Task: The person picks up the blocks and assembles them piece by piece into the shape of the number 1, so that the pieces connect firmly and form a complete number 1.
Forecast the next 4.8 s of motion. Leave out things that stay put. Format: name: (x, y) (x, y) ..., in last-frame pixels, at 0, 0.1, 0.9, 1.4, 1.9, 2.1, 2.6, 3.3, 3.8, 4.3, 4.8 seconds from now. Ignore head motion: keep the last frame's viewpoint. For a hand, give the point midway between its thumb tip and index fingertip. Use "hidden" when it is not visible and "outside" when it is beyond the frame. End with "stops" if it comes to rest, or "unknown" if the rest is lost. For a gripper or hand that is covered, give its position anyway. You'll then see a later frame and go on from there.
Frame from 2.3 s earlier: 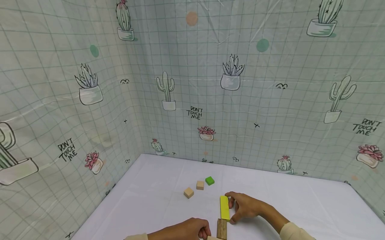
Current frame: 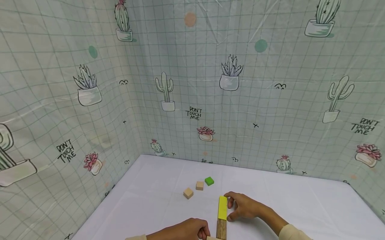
right hand: (227, 206) (227, 206) (226, 206) (226, 205) (226, 205) (226, 205) (227, 201) (223, 189) (218, 184) (216, 183) (214, 183)

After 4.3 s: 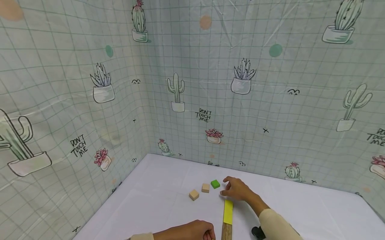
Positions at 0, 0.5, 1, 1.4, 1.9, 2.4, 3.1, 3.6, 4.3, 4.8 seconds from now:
small green block: (215, 184) (215, 184) (215, 184) (216, 184) (215, 183) (216, 183) (219, 184) (221, 185) (225, 186) (225, 187)

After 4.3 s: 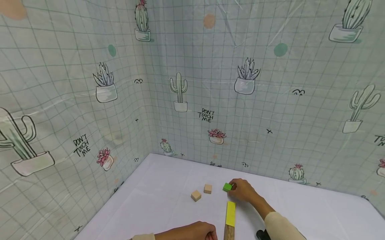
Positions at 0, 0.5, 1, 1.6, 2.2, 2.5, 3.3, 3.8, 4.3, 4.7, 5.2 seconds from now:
small green block: (227, 187) (228, 188) (229, 190) (231, 191) (232, 193) (234, 194) (236, 196) (237, 197) stops
right hand: (230, 188) (230, 189) (232, 190) (233, 191) (234, 193) (236, 194) (238, 196) (239, 198) stops

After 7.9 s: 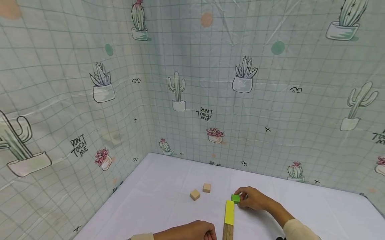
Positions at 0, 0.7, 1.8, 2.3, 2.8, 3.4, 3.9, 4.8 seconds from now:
left hand: outside outside (210, 226) (209, 209) (204, 196) (204, 189) (207, 188) (208, 187)

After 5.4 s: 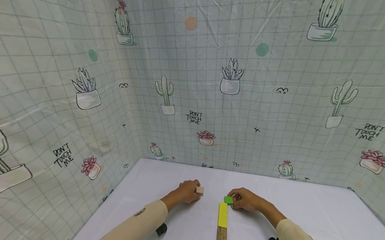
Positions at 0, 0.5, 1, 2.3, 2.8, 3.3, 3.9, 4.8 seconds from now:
small light wooden cube: (200, 191) (200, 192) (200, 192) (202, 194) (203, 195) (204, 195) (207, 197) (212, 198)
left hand: (202, 190) (201, 192) (201, 192) (203, 195) (204, 195) (206, 196) (208, 197) (213, 198)

